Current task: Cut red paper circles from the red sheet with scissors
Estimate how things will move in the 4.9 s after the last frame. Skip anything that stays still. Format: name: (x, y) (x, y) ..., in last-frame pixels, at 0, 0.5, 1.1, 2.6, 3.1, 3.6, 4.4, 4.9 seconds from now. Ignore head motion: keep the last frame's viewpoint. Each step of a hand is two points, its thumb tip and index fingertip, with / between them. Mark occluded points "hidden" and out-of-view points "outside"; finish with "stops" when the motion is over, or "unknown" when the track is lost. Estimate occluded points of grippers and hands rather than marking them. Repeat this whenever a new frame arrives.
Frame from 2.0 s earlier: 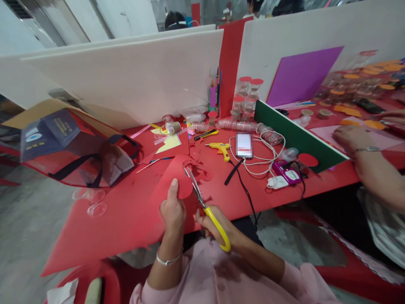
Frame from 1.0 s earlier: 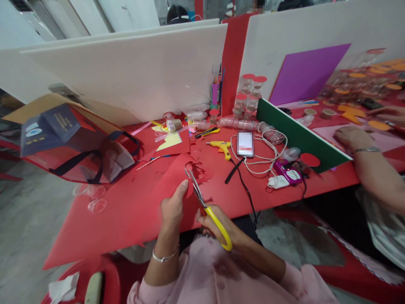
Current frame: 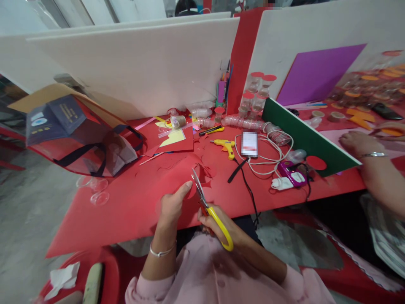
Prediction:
left hand: (188, 183)/(183, 196) (190, 183)/(184, 197) (191, 185)/(182, 199) (188, 176)/(188, 181) (187, 177)/(187, 182) (186, 178)/(186, 182) (186, 180)/(185, 187) (185, 181)/(184, 186)
right hand: (199, 220)/(203, 222) (202, 221)/(208, 226) (202, 221)/(204, 224) (197, 214)/(196, 217) (195, 213)/(198, 217) (197, 216)/(197, 219) (197, 218)/(202, 221) (196, 219)/(202, 225)

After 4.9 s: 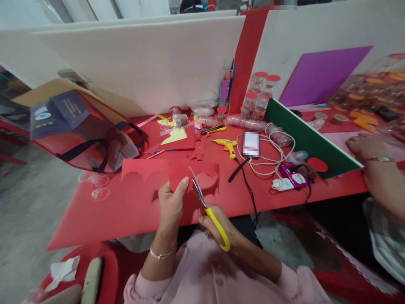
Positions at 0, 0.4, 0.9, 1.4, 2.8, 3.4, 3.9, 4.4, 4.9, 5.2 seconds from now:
yellow-handled scissors: (208, 209) (208, 210) (208, 211) (209, 212) (209, 207) (212, 195) stops
red paper sheet: (171, 171) (173, 169) (173, 169) (173, 170) (183, 162) (190, 150) stops
left hand: (186, 178)/(185, 183) (186, 179)/(184, 183) (185, 180)/(183, 187) (184, 183)/(183, 187) (189, 171)/(189, 173) (193, 159)/(194, 161) (194, 157)/(193, 162) (196, 159)/(194, 164) (195, 161)/(193, 166) (193, 162)/(191, 168)
right hand: (196, 217)/(202, 222) (197, 219)/(206, 224) (200, 222)/(208, 226) (202, 222)/(207, 227) (198, 215)/(203, 220) (202, 204)/(205, 207) (204, 203)/(208, 203) (204, 201)/(206, 203) (204, 203)/(209, 208) (205, 204)/(209, 209)

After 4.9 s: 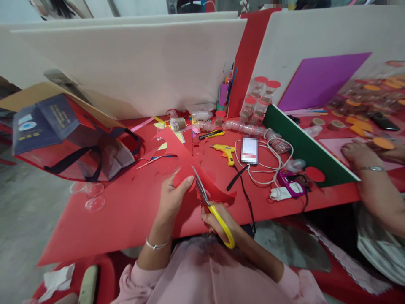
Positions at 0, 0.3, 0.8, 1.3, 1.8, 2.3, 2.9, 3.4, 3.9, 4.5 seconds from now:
left hand: (193, 177)/(191, 180) (191, 178)/(189, 183) (190, 179)/(186, 186) (184, 173)/(185, 181) (187, 174)/(189, 180) (186, 175)/(187, 177) (181, 175)/(184, 182) (180, 178)/(181, 183) (179, 180)/(180, 189) (184, 186)/(183, 195)

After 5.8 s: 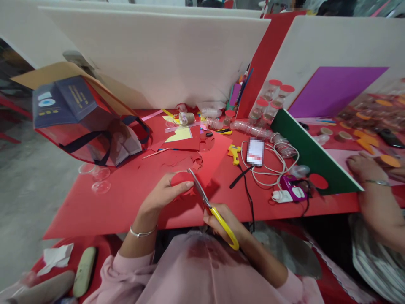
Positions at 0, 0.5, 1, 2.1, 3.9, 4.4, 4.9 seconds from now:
yellow-handled scissors: (212, 209) (213, 210) (213, 210) (213, 211) (223, 208) stops
red paper sheet: (210, 166) (213, 168) (215, 171) (214, 175) (166, 172) stops
red paper circle: (182, 182) (182, 182) (182, 183) (181, 183) (199, 184) (203, 189) (205, 190)
left hand: (193, 184)/(186, 192) (192, 184)/(186, 192) (194, 186)/(188, 192) (190, 188)/(189, 191) (210, 190)/(202, 193) (215, 196)/(208, 199) (217, 197)/(209, 200)
right hand: (206, 218)/(209, 222) (205, 219)/(210, 223) (205, 219)/(210, 223) (207, 221)/(211, 226) (214, 212)/(220, 222) unknown

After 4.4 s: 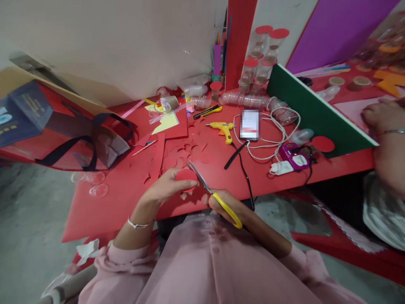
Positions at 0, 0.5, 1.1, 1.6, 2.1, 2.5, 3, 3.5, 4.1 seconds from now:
yellow-handled scissors: (214, 194) (214, 195) (215, 195) (216, 195) (221, 185) (228, 180) (219, 183) (225, 186) (219, 192)
left hand: (199, 182)/(194, 187) (201, 183)/(196, 187) (202, 185)/(196, 188) (202, 186)/(196, 190) (206, 180)/(204, 180) (203, 177)/(199, 168) (199, 175)/(199, 168) (194, 173)/(195, 166) (198, 175)/(195, 172)

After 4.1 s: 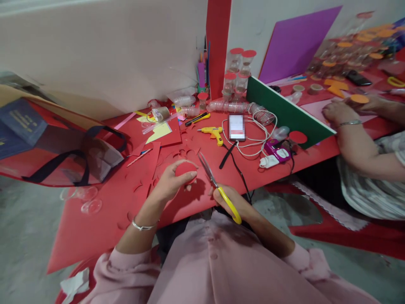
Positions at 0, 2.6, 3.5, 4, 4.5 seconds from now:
yellow-handled scissors: (219, 188) (228, 193) (226, 195) (224, 196) (224, 197)
red paper circle: (185, 171) (205, 176) (202, 178) stops
left hand: (198, 172)/(195, 171) (218, 177)/(212, 176) (216, 178)/(210, 179) (215, 179)/(209, 180) (215, 181)/(209, 184)
right hand: (211, 190)/(217, 200) (221, 195)/(228, 203) unknown

